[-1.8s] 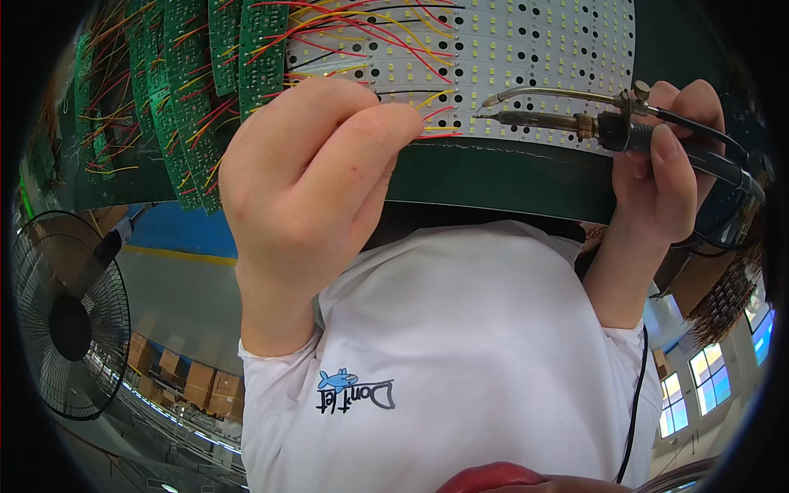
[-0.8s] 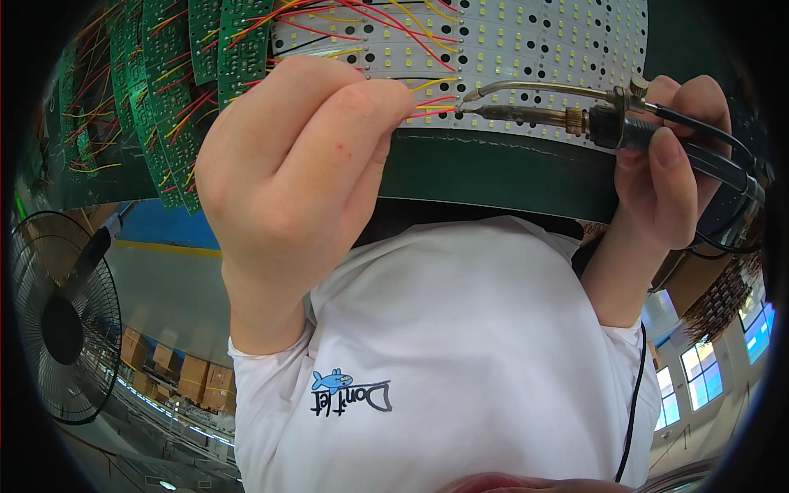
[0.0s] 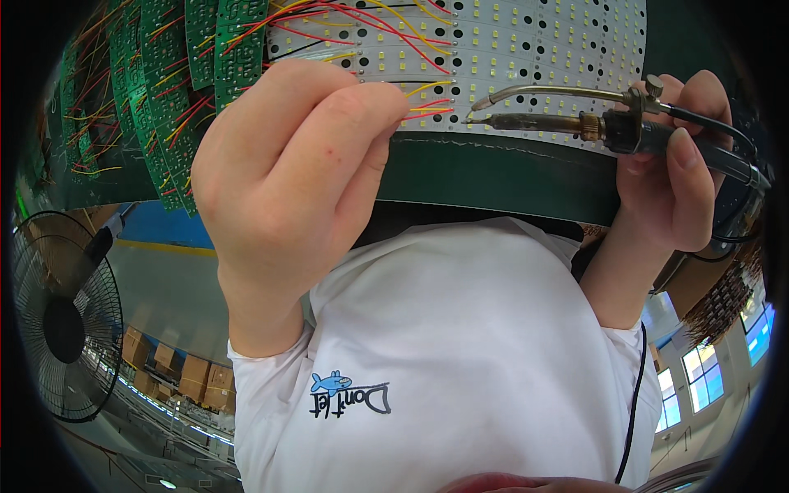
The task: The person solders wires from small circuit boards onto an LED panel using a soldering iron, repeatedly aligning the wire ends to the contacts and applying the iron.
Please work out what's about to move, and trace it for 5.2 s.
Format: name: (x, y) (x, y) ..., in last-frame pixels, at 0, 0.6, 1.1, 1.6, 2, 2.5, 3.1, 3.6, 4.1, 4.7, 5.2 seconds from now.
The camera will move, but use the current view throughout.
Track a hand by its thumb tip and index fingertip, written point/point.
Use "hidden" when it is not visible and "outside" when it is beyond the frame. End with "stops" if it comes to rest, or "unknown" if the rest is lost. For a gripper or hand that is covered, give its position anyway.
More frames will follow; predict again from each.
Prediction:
soldering iron with solder feed tube: (619, 131) (625, 134) (621, 134) (603, 138) (596, 135) (609, 141) (600, 128) (677, 167) (708, 182) (694, 204) (687, 220)
narrow green circuit board with wires: hidden hidden hidden hidden hidden hidden hidden hidden (48, 120) hidden outside
left hand: (373, 114)/(381, 104) (417, 164)/(436, 117) (412, 130)/(403, 129) (415, 121)/(406, 122) (405, 123)/(403, 121) (401, 124)/(399, 122) (397, 114)/(386, 114) (65, 113)/(58, 113) (62, 110)/(57, 114) unknown
right hand: (680, 145)/(681, 128) (675, 150)/(681, 128) (671, 147)/(684, 141) (656, 157)/(671, 140) (645, 144)/(666, 132) (663, 148)/(672, 129) (619, 119)/(629, 112) (698, 178)/(698, 166) (723, 189)/(725, 190) (711, 210)/(711, 204) (701, 221)/(703, 222)

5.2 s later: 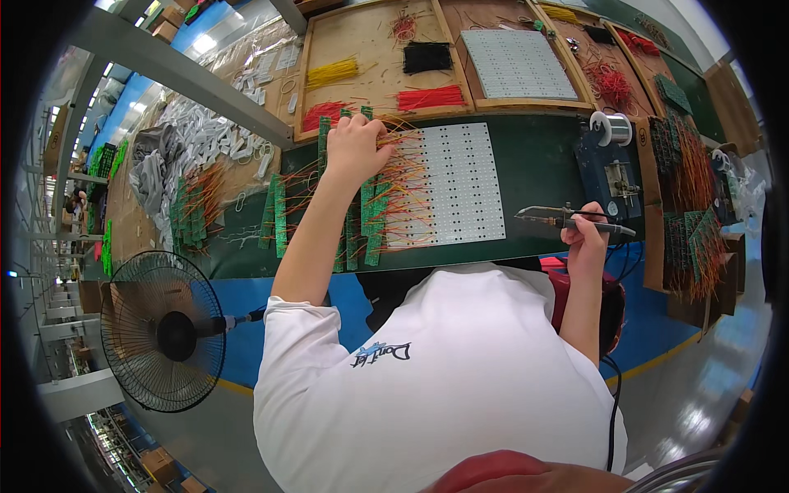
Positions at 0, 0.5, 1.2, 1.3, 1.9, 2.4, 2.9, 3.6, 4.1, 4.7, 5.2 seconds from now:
soldering iron with solder feed tube: (570, 223) (555, 178) (554, 179) (554, 179) (557, 187) (558, 189) (560, 189) (565, 189) (585, 225) (574, 207) (558, 162)
narrow green circuit board with wires: (371, 179) (372, 178) (379, 176) (380, 175) (381, 180) (381, 185) (386, 179) (380, 176) (380, 176) (384, 168) (384, 167)
left hand: (387, 148)/(378, 133) (370, 163)/(363, 157) (372, 164)/(371, 159) (372, 162)/(371, 159) (375, 162)/(369, 155) (368, 162)/(368, 156) (377, 172)/(383, 168) (363, 175)/(354, 177) (365, 156)/(356, 161) (388, 123)/(381, 116) (378, 137)/(364, 142)
right hand: (577, 216)/(580, 215) (563, 171)/(568, 169) (562, 173)/(565, 171) (563, 174)/(566, 173) (566, 181)/(570, 183) (567, 184)/(570, 187) (569, 184)/(571, 185) (574, 183)/(576, 184) (593, 222)/(597, 221) (584, 204)/(588, 203) (567, 159)/(572, 159)

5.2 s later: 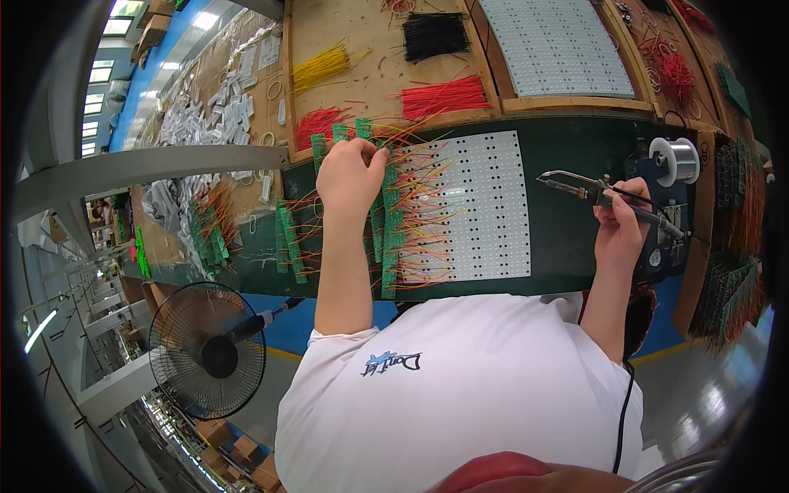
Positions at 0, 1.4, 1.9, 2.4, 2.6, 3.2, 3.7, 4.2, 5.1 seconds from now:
soldering iron with solder feed tube: (603, 200) (602, 203) (605, 202) (602, 197) (593, 177) (535, 140) (554, 123) (552, 123) (531, 136)
narrow green circuit board with wires: (391, 197) (383, 164) (383, 165) (385, 168) (383, 172) (383, 182) (385, 182) (387, 191) (405, 187)
left hand: (383, 153)/(368, 156) (383, 108)/(383, 102) (392, 111)/(390, 103) (401, 116)/(404, 110) (414, 120)/(416, 115) (428, 130)/(426, 126) (408, 114)/(405, 112) (389, 85)/(384, 91) (439, 142)/(437, 142)
right hand: (614, 198)/(621, 197) (614, 198)/(619, 197) (615, 197)/(621, 198) (614, 193)/(621, 192) (606, 175)/(614, 173) (545, 130)/(552, 126) (567, 113)/(570, 110) (566, 111)/(570, 109) (542, 125)/(550, 120)

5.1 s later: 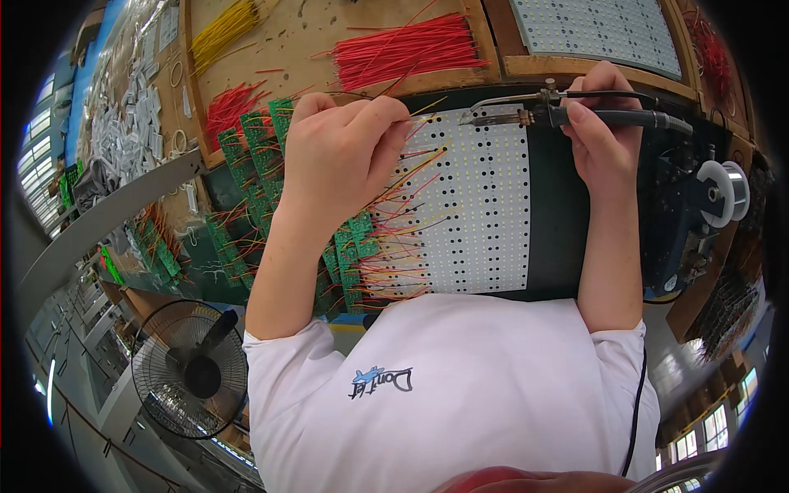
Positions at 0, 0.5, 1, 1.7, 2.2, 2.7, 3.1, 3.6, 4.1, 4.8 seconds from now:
soldering iron with solder feed tube: (549, 117) (538, 120) (525, 119) (541, 117) (547, 123) (536, 129) (534, 129) (530, 129) (529, 128) (552, 121)
narrow green circuit board with wires: (353, 212) (357, 198) (359, 196) (359, 191) (362, 195) (362, 194) (362, 195) (362, 194) (357, 187) (349, 176)
left hand: (401, 122)/(397, 123) (387, 131)/(388, 127) (387, 130)/(387, 126) (392, 132)/(388, 127) (403, 144)/(393, 138) stops
right hand: (571, 106)/(580, 96) (556, 114)/(581, 105) (548, 121)/(572, 106) (567, 117)/(584, 101) (575, 119)/(588, 103) (558, 128)/(583, 118) (558, 132)/(580, 119) (547, 131)/(574, 118) (547, 127)/(583, 115) (578, 117)/(591, 110)

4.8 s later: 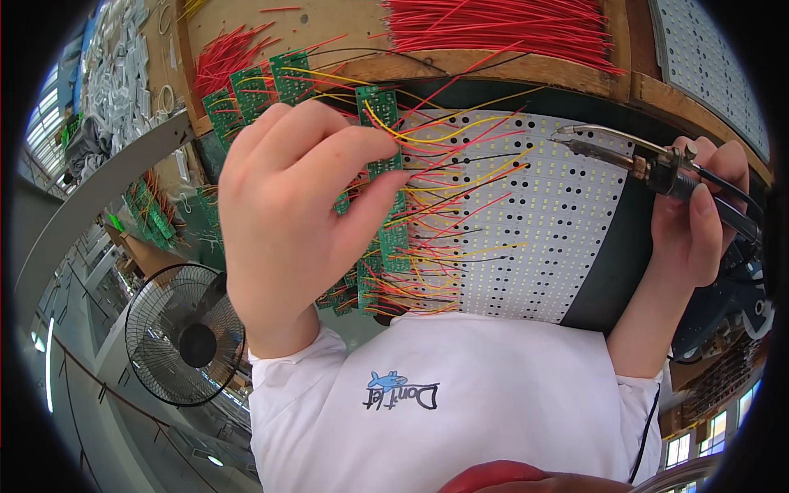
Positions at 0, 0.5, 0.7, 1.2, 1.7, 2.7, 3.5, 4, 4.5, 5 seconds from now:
soldering iron with solder feed tube: (662, 174) (663, 168) (670, 167) (669, 166) (667, 165) (674, 168) (688, 174) (671, 193) (674, 190) (662, 180)
narrow green circuit board with wires: (388, 179) (390, 185) (385, 184) (388, 187) (388, 187) (397, 193) (412, 214) (408, 206) (414, 205) (414, 202)
left hand: (384, 174)/(372, 150) (394, 142)/(397, 130) (383, 146)/(381, 141) (391, 121)/(385, 101) (391, 139)/(381, 126) (412, 155)/(418, 144) (445, 138)/(446, 111) (472, 126)/(482, 120) (489, 140)/(487, 121) (491, 133)/(494, 126)
right hand: (697, 191)/(706, 181) (700, 187)/(705, 175) (705, 183)/(706, 172) (704, 185)/(704, 168) (704, 184)/(702, 166) (713, 193)/(713, 181) (725, 195)/(714, 148) (709, 210)/(715, 206) (712, 212)/(717, 205) (697, 205)/(706, 199)

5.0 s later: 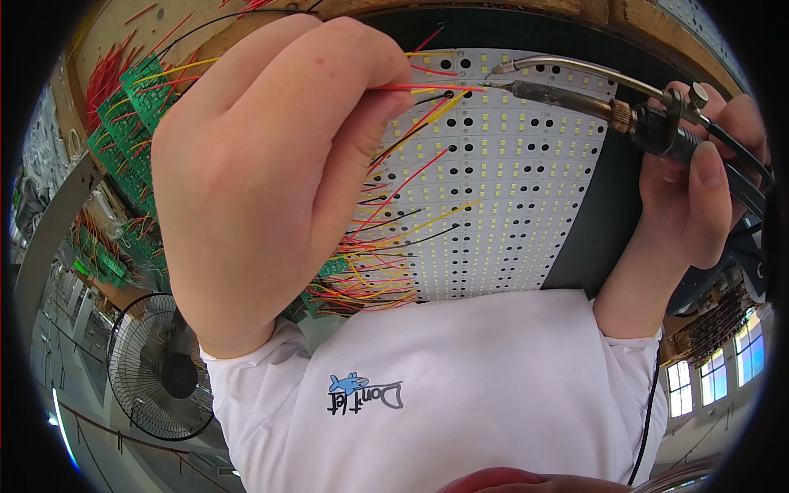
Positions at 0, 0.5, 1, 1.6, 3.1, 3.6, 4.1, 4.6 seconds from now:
soldering iron with solder feed tube: (653, 127) (642, 129) (631, 124) (630, 127) (630, 153) (623, 146) (637, 152) (655, 126)
narrow green circuit board with wires: (311, 207) (307, 206) hidden hidden hidden hidden hidden (304, 254)
left hand: (407, 84)/(407, 74) (394, 87)/(396, 78) (417, 83)/(415, 78) (408, 80)/(411, 70) (430, 96)/(420, 101) (421, 94)/(411, 99) (400, 96)/(387, 101) (195, 232)/(210, 209)
right hand: (703, 161)/(710, 153) (693, 166)/(705, 152) (676, 160)/(699, 150) (674, 158)/(696, 147) (675, 193)/(702, 177) (663, 187)/(692, 169) (676, 185)/(701, 172) (704, 140)/(707, 114)

